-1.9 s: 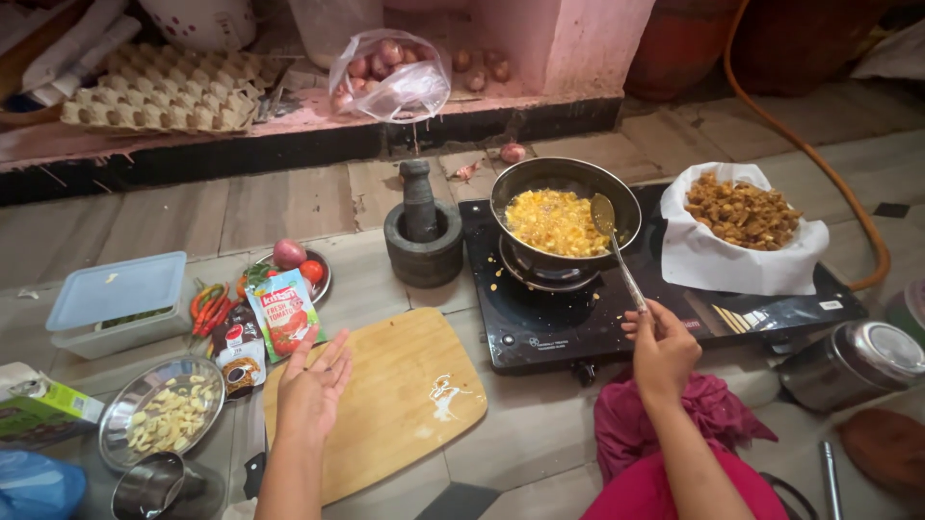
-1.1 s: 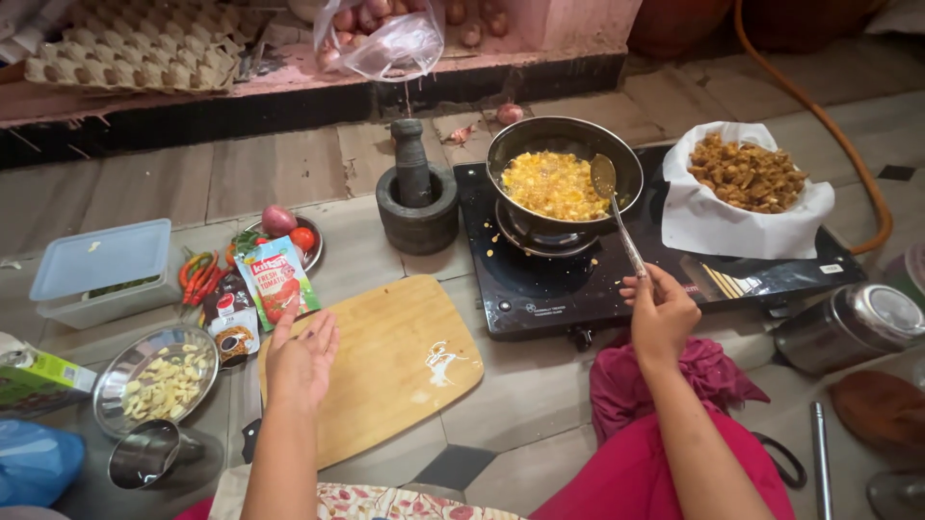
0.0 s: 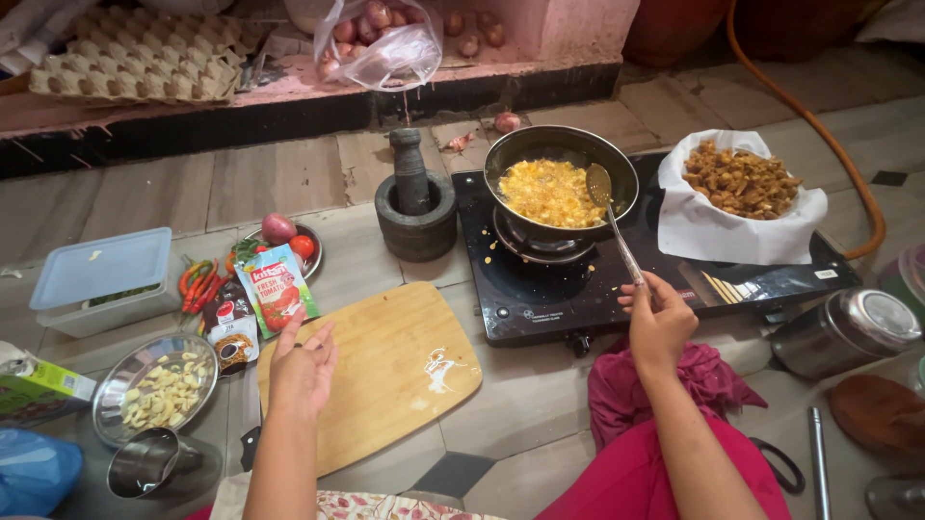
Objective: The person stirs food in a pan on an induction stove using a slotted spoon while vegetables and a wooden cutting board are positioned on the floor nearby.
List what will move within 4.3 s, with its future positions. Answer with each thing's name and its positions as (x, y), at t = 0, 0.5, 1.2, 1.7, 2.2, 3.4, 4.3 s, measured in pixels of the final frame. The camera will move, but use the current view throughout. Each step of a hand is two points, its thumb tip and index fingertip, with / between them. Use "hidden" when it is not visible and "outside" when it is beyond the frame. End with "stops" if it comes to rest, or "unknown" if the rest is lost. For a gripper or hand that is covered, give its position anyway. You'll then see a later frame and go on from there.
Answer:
metal slotted spoon: (616, 228) (615, 228) (615, 230) (616, 229) (616, 231) (651, 213) (615, 198)
right hand: (639, 282)/(637, 271) (639, 282)/(638, 270) (638, 284)/(637, 271) (639, 283)/(638, 271) (641, 282)/(640, 270) (686, 242)/(682, 231) (665, 196)/(658, 199)

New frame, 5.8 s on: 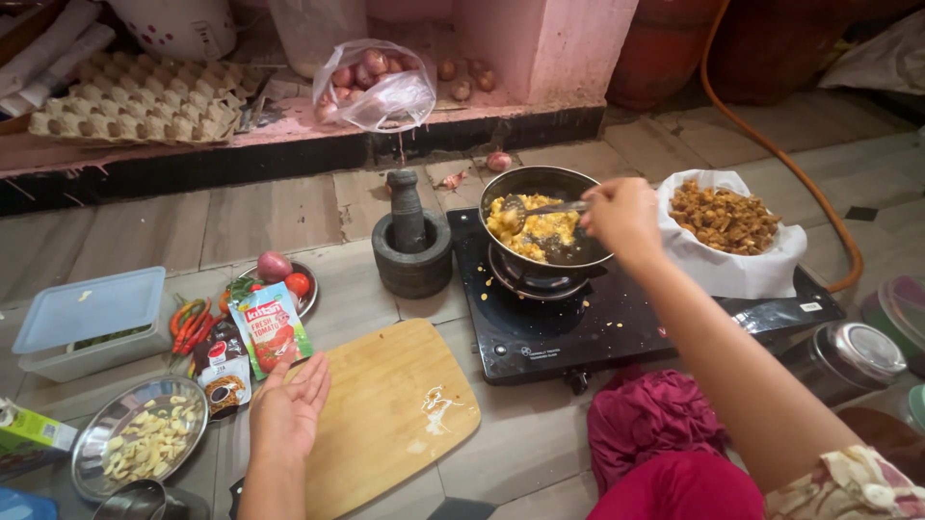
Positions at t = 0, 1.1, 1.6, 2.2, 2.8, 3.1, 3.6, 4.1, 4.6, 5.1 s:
metal slotted spoon: (549, 209) (637, 203) (576, 214) (552, 231) (563, 202) (545, 205) (615, 228) (564, 223) (559, 215) (621, 230)
left hand: (304, 390)/(294, 351) (287, 392)/(261, 362) (286, 397)/(260, 363) (286, 397)/(259, 361) (278, 385)/(261, 363) (284, 391)/(261, 362) stops
right hand: (595, 196)/(586, 198) (677, 186)/(669, 192) (619, 208)/(608, 210) (606, 218)/(587, 207) (608, 210)/(593, 190) (578, 223)/(557, 209) (671, 227)/(643, 213) (608, 232)/(583, 216) (612, 219)/(587, 205) (670, 217)/(643, 207)

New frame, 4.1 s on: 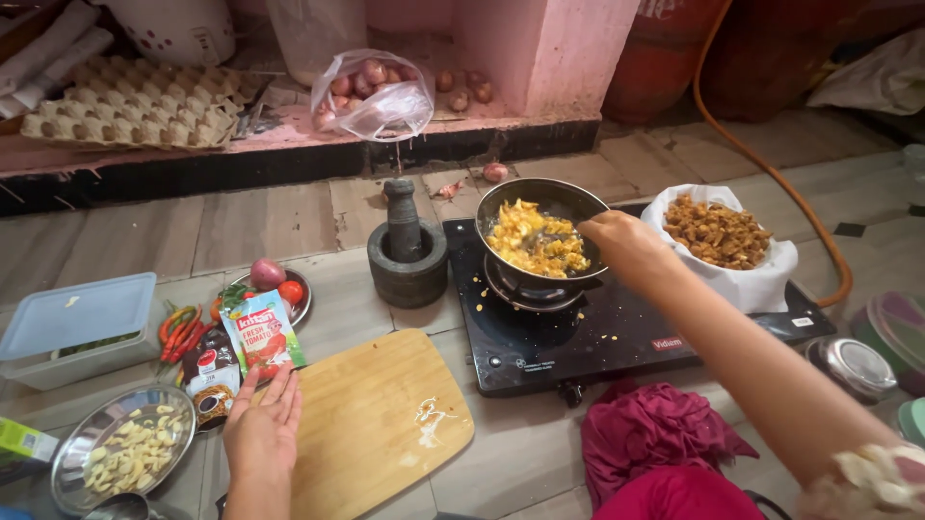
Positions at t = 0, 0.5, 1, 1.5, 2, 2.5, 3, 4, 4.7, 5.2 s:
metal slotted spoon: (564, 234) (559, 226) (621, 243) (597, 249) (574, 234) (595, 222) (578, 228) (590, 221) (569, 241) (581, 232)
right hand: (607, 244)/(582, 228) (611, 231)/(587, 217) (670, 231)/(642, 220) (658, 234)/(631, 224) (621, 240)/(601, 227) (642, 215)/(628, 203) (620, 217)/(614, 216) (627, 215)/(622, 212) (615, 242)/(609, 244) (633, 233)/(620, 231)

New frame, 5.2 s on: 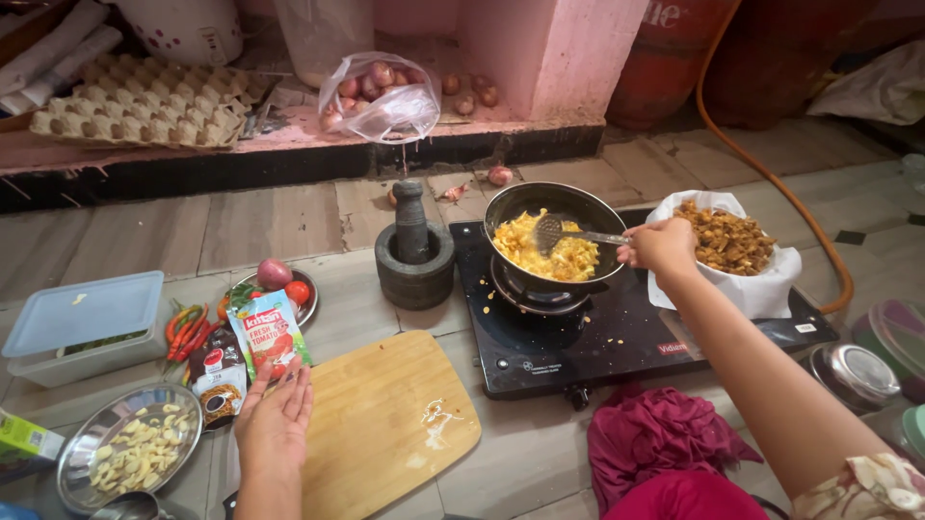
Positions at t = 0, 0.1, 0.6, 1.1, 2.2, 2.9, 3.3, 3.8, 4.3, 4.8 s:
metal slotted spoon: (587, 235) (591, 234) (569, 246) (577, 247) (557, 232) (604, 250) (602, 256) (587, 238) (580, 239) (586, 226)
right hand: (639, 237)/(626, 236) (636, 232)/(625, 234) (611, 249)/(604, 250) (636, 260)/(627, 258) (612, 246)/(589, 229) (656, 248)/(629, 235) (656, 252)/(630, 238) (641, 248)/(620, 232) (633, 239)/(611, 228) (642, 228)/(620, 215)

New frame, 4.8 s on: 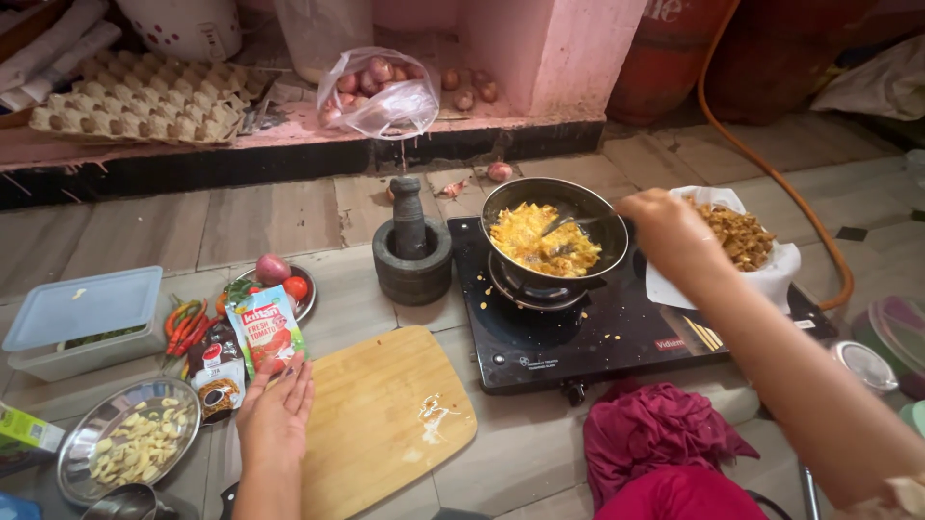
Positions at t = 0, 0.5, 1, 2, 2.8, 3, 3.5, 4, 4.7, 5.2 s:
metal slotted spoon: (584, 221) (593, 233) (577, 228) (541, 227) (601, 242) (620, 243) (621, 303) (611, 293) stops
left hand: (290, 377)/(273, 358) (287, 379)/(271, 360) (282, 382)/(266, 363) (289, 380)/(271, 361) (290, 383)/(274, 364) (287, 384)/(272, 366) (310, 402)/(293, 370) (331, 393)/(314, 361) stops
right hand: (641, 223)/(618, 210) (642, 227)/(618, 216) (620, 226)/(600, 217) (591, 234)/(565, 219) (661, 234)/(633, 223) (671, 243)/(642, 231) (670, 344)/(665, 327) (655, 347)/(651, 335) (639, 349)/(641, 336) (639, 349)/(641, 338)

